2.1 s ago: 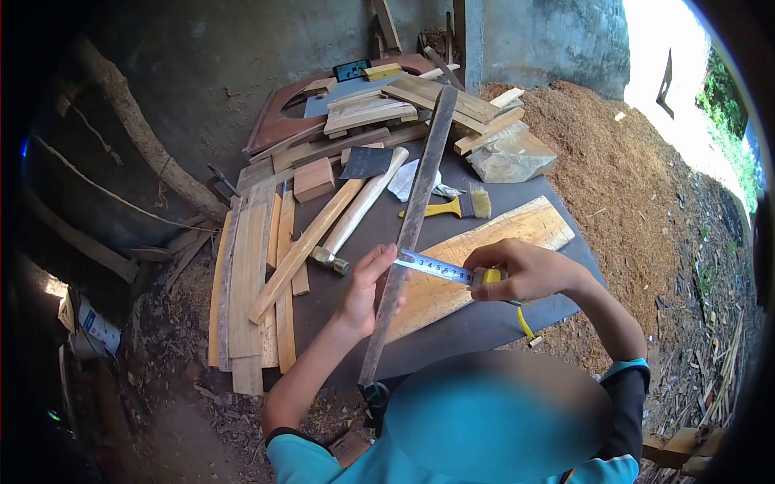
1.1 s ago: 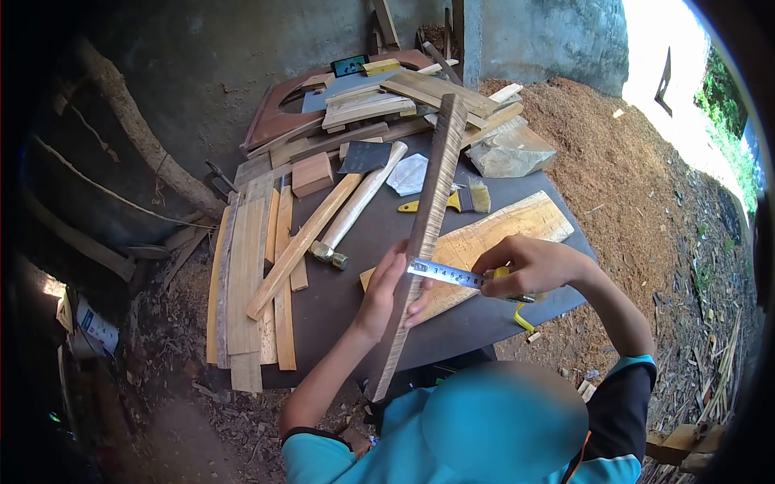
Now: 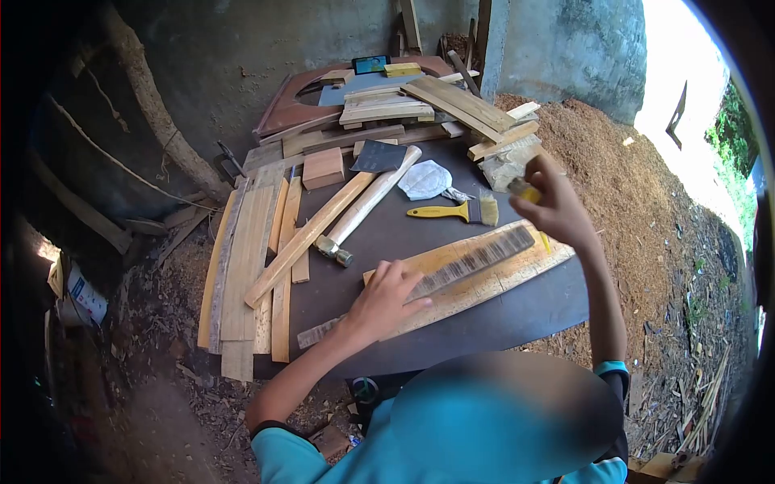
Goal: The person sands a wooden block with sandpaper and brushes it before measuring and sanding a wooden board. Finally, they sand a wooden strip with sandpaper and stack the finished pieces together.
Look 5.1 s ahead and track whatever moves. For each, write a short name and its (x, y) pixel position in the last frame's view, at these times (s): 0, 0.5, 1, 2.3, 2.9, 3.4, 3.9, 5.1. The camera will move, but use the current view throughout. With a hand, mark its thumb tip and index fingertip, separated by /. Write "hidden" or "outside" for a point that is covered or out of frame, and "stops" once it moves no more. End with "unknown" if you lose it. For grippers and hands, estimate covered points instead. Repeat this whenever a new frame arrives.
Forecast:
long dark wooden strip: (424, 284) (448, 290) (449, 279) (465, 254) (475, 243) (467, 246) (477, 245) (468, 246)
yellow tape measure: (526, 191) (339, 185) (350, 197) stops
blue and white sandpaper: (425, 180) (425, 180) (425, 180) (537, 205) (532, 231) (546, 205) (565, 195) (510, 236)
left hand: (426, 300)/(419, 272) (442, 302)/(464, 286) (456, 294)/(465, 274) (479, 258)/(481, 232) (481, 256)/(478, 236) (445, 274)/(440, 252) stops
right hand: (514, 200)/(527, 179) (330, 196)/(333, 175) (397, 169)/(392, 151) (543, 183)/(542, 171) (489, 229)/(484, 221) (544, 198)/(542, 190) (560, 215)/(556, 200) (509, 250)/(497, 223)

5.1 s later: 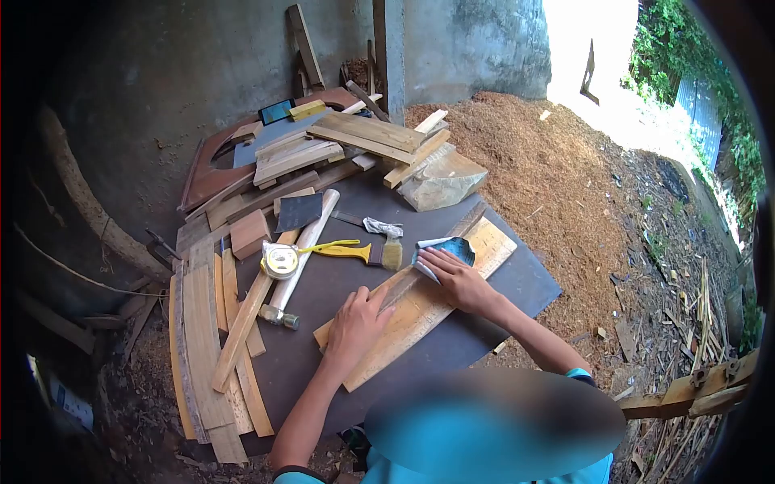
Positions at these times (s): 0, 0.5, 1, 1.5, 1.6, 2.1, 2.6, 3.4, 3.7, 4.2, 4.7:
long dark wooden strip: (406, 276) (407, 277) (405, 280) (407, 281) (407, 279) (399, 292) (404, 286) (409, 287) (411, 275) stops
blue and white sandpaper: (444, 254) (451, 239) (441, 246) (454, 233) (484, 211) (485, 212) (418, 289) (319, 303) (370, 299) (354, 312) (375, 301)
left hand: (391, 310)/(381, 288) (391, 309)/(381, 285) (391, 308)/(382, 284) (391, 310)/(383, 286) (391, 313)/(383, 289) (360, 346)/(354, 321) (356, 343)/(348, 324) (326, 314)/(325, 294) (408, 314)/(400, 279) (390, 331)/(389, 293) (403, 329)/(411, 292)
right hand: (448, 267)/(428, 246) (457, 255)/(439, 239) (445, 264)/(426, 251) (462, 249)/(445, 237) (483, 223)/(467, 205) (483, 234)/(466, 206) (418, 318)/(391, 299) (412, 269)/(412, 247) (488, 210)/(488, 211) (481, 210)/(470, 205) (478, 215)/(467, 209)

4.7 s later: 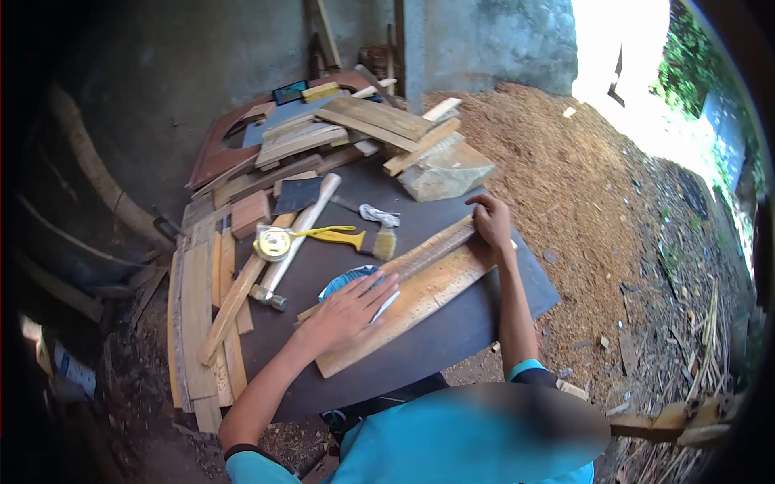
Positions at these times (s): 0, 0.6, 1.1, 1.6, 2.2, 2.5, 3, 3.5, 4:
long dark wooden strip: (404, 265) (399, 275) (397, 278) (409, 280) (412, 291) (401, 292) (404, 289) (386, 314) (397, 271)
blue and white sandpaper: (357, 292) (307, 311) (314, 312) (386, 285) (433, 258) (327, 333) (350, 315) (465, 254) (463, 230)
left hand: (383, 322)/(395, 285) (335, 338)/(340, 301) (344, 338)/(348, 300) (410, 316)/(422, 285) (462, 289)/(466, 255) (356, 361)/(365, 324) (379, 345)/(389, 307) (455, 258)/(455, 238) (408, 285)/(412, 262)
right hand: (478, 210)/(468, 203) (481, 209)/(468, 204) (480, 210)/(467, 204) (488, 217)/(476, 210) (485, 224)/(476, 217) (486, 227)/(473, 217) (488, 228)/(473, 217) (482, 238)/(464, 227) (465, 247)/(449, 220)

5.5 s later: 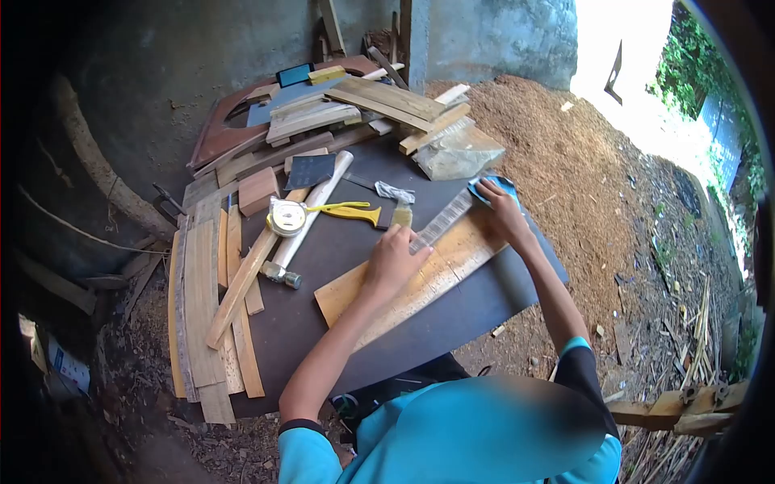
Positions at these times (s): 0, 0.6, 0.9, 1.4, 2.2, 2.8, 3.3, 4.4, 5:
blue and white sandpaper: (493, 191) (489, 192) (496, 188) (488, 195) (486, 200) (494, 194) (501, 183) (470, 223) (477, 213)
left hand: (429, 251)/(412, 244) (415, 318)/(387, 257) (416, 317)/(382, 261) (391, 291)/(382, 270) (390, 285)/(381, 272) (390, 287)/(380, 271) (389, 284)/(378, 270) (393, 290)/(382, 279) (404, 288)/(396, 263)
right hand: (482, 212)/(474, 190) (479, 214)/(470, 186) (481, 217)/(467, 193) (474, 219)/(461, 199) (478, 214)/(468, 203) (482, 220)/(472, 186) (486, 205)/(473, 191) (478, 257)/(455, 226) (483, 228)/(465, 212)

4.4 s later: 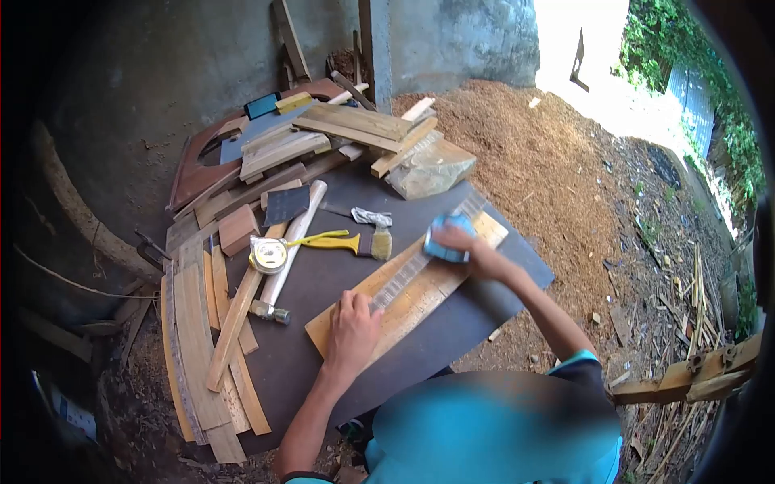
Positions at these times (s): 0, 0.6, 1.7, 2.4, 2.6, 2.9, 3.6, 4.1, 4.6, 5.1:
long dark wooden strip: (409, 270) (419, 268) (408, 257) (408, 257) (410, 254) (412, 251) (406, 261) (409, 256) stops
blue and white sandpaper: (449, 238) (456, 227) (384, 177) (365, 202) stops
black sandpaper sheet: (287, 204) (287, 204) (287, 204) (415, 179) (451, 204) (449, 211) (433, 221) (420, 218) (434, 229) (439, 189)
left hand: (381, 316)/(369, 306) (391, 312)/(381, 289) (388, 307)/(377, 286) stops
right hand: (462, 271)/(434, 244) (463, 242)/(443, 228) (411, 194)/(394, 173) (422, 199)/(420, 188) (460, 236)/(447, 215) (453, 223)/(434, 202) (419, 240)/(418, 198) (433, 235)/(412, 215) (449, 231)/(428, 213) (459, 195)/(438, 187)

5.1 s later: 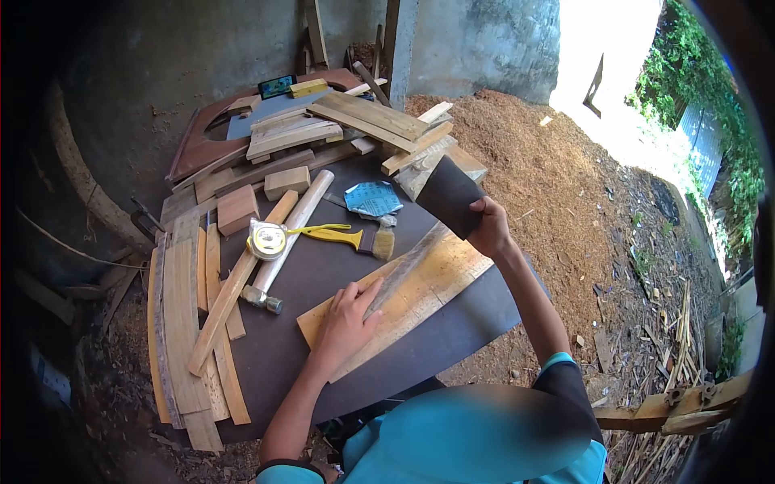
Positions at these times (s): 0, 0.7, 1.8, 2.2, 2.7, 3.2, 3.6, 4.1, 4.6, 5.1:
long dark wooden strip: (415, 254) (416, 254) (415, 253) (395, 271) (379, 281) (386, 286) (378, 277) (391, 282) (392, 280) (403, 271)
black sandpaper sheet: (452, 196) (458, 187) (463, 213) (433, 240) (371, 324) (327, 332) (264, 338) (282, 334) (294, 327) (364, 273)
left hand: (379, 314)/(377, 281) (379, 313)/(377, 281) (377, 313)/(378, 279) (379, 312)/(380, 278) (337, 330)/(334, 300) (348, 345)/(345, 337) (310, 349)/(308, 336) (324, 354)/(313, 320) (326, 353)/(323, 319) (380, 308)/(385, 275)
right hand: (470, 205)/(449, 193) (467, 211)/(464, 197) (470, 222)/(456, 199) (440, 250)/(426, 226) (387, 311)/(370, 308) (365, 323)/(356, 310) (394, 279)/(393, 254) (405, 288)/(402, 264) (405, 291)/(410, 261) (428, 273)/(434, 244)

